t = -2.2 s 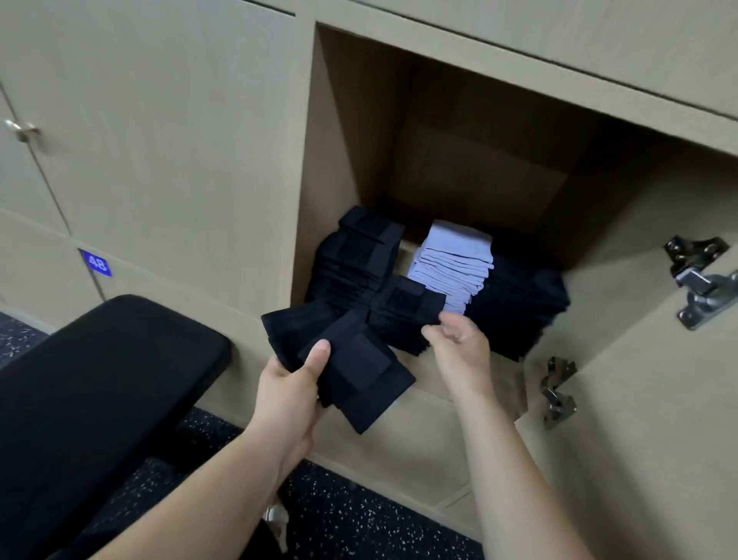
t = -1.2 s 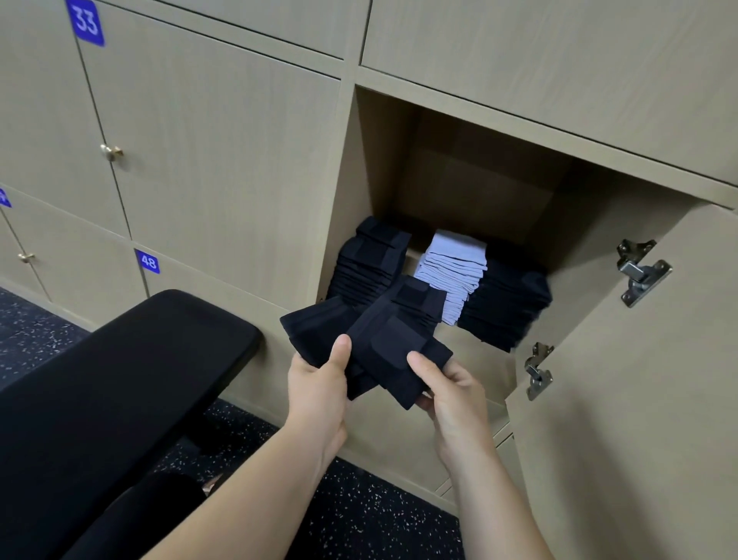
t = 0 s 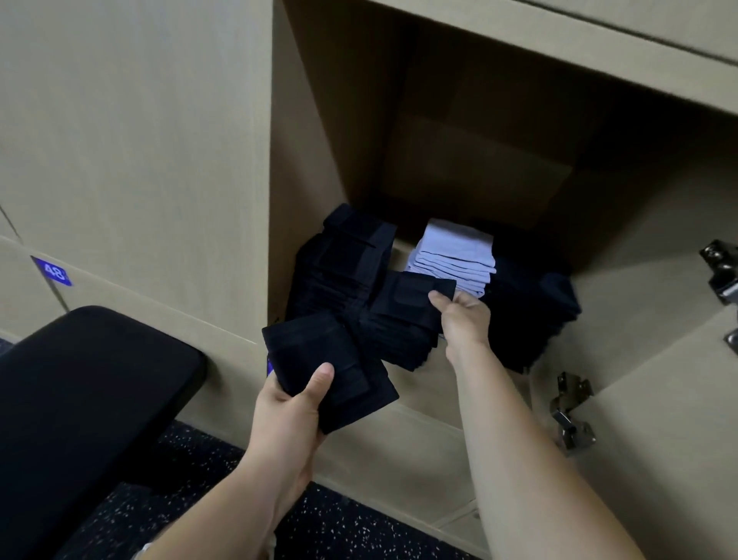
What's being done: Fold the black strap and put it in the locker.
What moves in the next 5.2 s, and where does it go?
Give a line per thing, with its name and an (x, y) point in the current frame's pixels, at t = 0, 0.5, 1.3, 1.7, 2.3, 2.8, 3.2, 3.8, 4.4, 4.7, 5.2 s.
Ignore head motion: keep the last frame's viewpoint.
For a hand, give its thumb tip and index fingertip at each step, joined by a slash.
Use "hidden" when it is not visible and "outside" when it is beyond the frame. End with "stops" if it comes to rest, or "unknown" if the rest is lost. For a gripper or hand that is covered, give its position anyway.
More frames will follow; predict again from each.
black folded wrap with velcro patch: (415, 298) (410, 302) (412, 313) (412, 313) (412, 313) hidden hidden hidden hidden hidden hidden
black folded wrap with velcro patch: (314, 356) (312, 362) (288, 383) (278, 438) (362, 438) (446, 304) (418, 295) (410, 297) (418, 315) stops
black folded wrap with velcro patch: (367, 395) (363, 402) (348, 447) (311, 551) (285, 392) (336, 373) (337, 365) (334, 369) (318, 403) (363, 495) (388, 421)
left hand: (330, 363)/(324, 345) (326, 373)/(318, 352) (314, 396)/(311, 371) (307, 462)/(302, 423) (304, 399)/(308, 396) (322, 357)/(326, 350) (327, 356)/(329, 346) (328, 361)/(329, 351) (317, 395)/(315, 380) (368, 484)/(382, 464) (341, 419)/(356, 400)
right hand: (431, 299)/(447, 311) (426, 294)/(437, 299) (334, 346)/(349, 305) (298, 392)/(314, 383) (390, 437)/(387, 431) (464, 330)/(470, 336) (436, 312)/(446, 311) (429, 305)/(442, 311) (345, 435)/(372, 455) (385, 403)/(388, 371) (420, 411)/(421, 409)

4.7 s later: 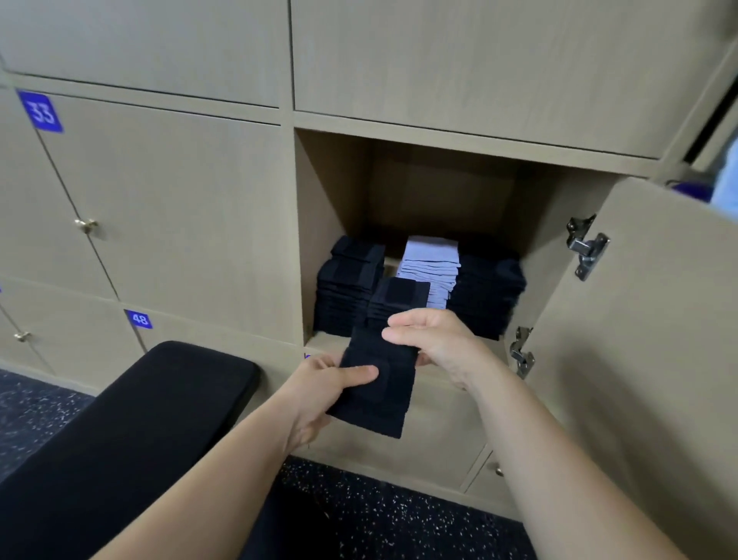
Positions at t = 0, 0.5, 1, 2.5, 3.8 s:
black folded wrap with velcro patch: (378, 381) (389, 351) (412, 291) (399, 285) (403, 285)
left hand: (379, 372)/(386, 366) (361, 352)/(368, 342) (380, 309)/(375, 295) (395, 313)/(397, 293) (394, 298)/(397, 270)
right hand: (382, 331)/(383, 320) (408, 345)/(407, 342) (428, 294)/(438, 292) (409, 279)/(414, 284) (422, 289)/(427, 291)

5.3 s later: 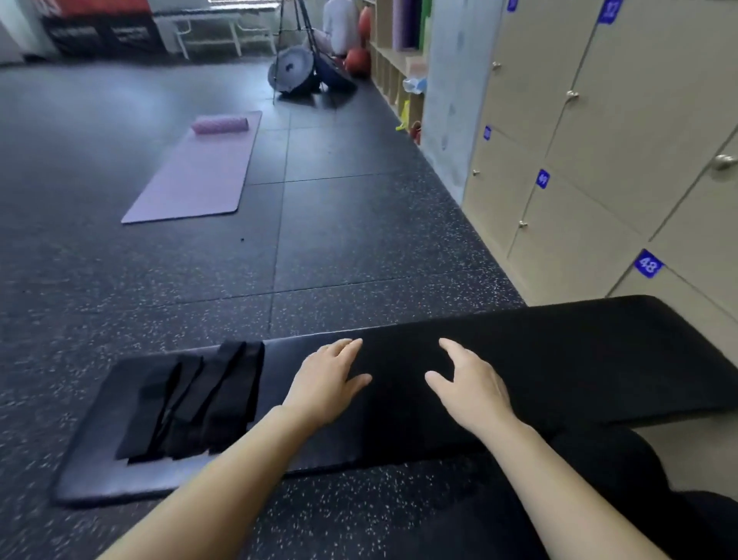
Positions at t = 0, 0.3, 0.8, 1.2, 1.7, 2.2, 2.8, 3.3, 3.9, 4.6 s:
narrow black strap: (210, 383) (210, 383) (210, 383) (302, 357) (346, 359) (344, 368) (354, 367) (430, 360) (478, 353) (489, 341)
narrow black strap: (148, 413) (148, 413) (148, 413) (148, 413) (148, 413) (148, 413) (235, 394) (328, 376) (373, 372) (374, 377)
narrow black strap: (179, 393) (179, 393) (179, 393) (179, 393) (179, 393) (250, 382) (288, 381) (361, 362) (406, 355) (408, 369)
narrow black strap: hidden hidden hidden hidden (293, 353) (296, 371) (315, 363) (388, 355) (434, 347) (432, 348)
narrow black strap: hidden hidden hidden hidden hidden (321, 447) (335, 433) (412, 398) (456, 382) (458, 370)
left hand: (370, 373)/(360, 335) (294, 398)/(282, 383) (232, 405)/(212, 376) (318, 405)/(301, 370) (345, 390)/(325, 358) (295, 402)/(266, 374) (306, 393)/(275, 368) (391, 381)/(363, 358) (438, 370)/(420, 347) (489, 360)/(468, 329)
right hand: (429, 366)/(441, 332) (353, 383)/(361, 348) (298, 394)/(303, 356) (345, 393)/(352, 354) (376, 390)/(381, 354) (337, 424)/(335, 384) (339, 421)/(338, 385) (422, 406)/(416, 374) (486, 385)/(475, 359) (502, 375)/(527, 368)

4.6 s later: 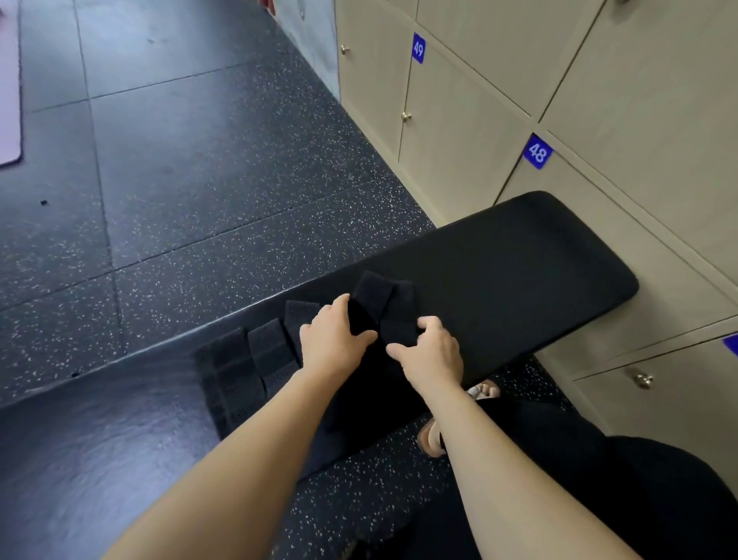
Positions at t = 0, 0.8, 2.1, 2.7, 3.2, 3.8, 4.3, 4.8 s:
narrow black strap: (370, 301) (402, 340) outside outside outside outside outside hidden
narrow black strap: hidden (371, 339) outside outside outside outside outside outside
narrow black strap: hidden (359, 347) outside outside outside outside outside outside
narrow black strap: (340, 346) (340, 328) (340, 328) hidden hidden hidden hidden hidden
left hand: (372, 327)/(343, 291) (374, 354)/(365, 355) outside outside outside outside outside outside
right hand: (390, 343)/(419, 321) (398, 353)/(398, 358) outside outside outside outside outside outside

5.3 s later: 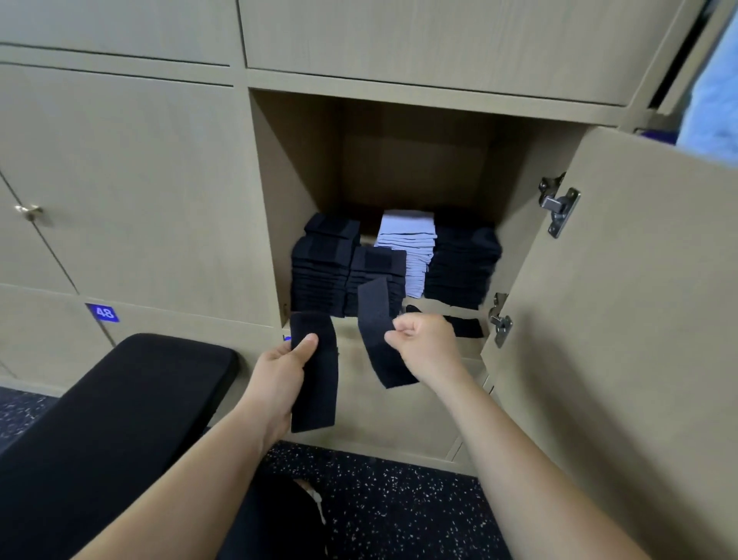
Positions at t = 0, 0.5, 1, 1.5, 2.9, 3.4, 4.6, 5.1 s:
narrow black strap: (382, 333) (437, 280) (429, 311) (440, 320) (435, 325) hidden hidden hidden
narrow black strap: (316, 371) (324, 366) (343, 345) (350, 349) (309, 396) (411, 321) (435, 315) (437, 315)
left hand: (317, 335)/(330, 348) (322, 339)/(333, 351) (339, 323)/(351, 334) (345, 330)/(358, 341) (310, 346)/(335, 353) (340, 347)/(345, 354) (344, 350)/(342, 336) (345, 356)/(343, 340)
right hand: (395, 339)/(414, 349) (474, 308)/(462, 303) (450, 317)/(446, 318) (448, 343)/(444, 333) (344, 371)/(320, 358) (446, 321)/(430, 314) (436, 332)/(445, 333) (442, 339)/(441, 333)

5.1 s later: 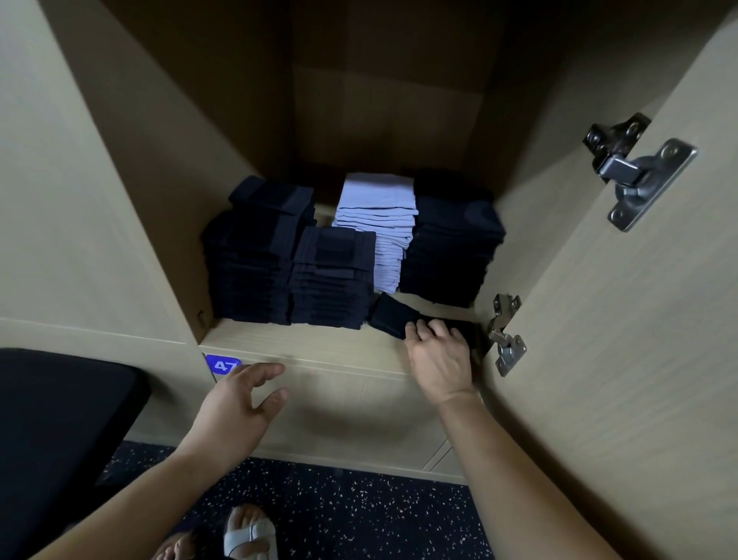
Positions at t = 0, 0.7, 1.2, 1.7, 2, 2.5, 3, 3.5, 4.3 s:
left hand: (283, 391)/(282, 364) (229, 395)/(227, 365) outside unknown
right hand: (421, 351)/(419, 341) (382, 376)/(374, 342) outside unknown

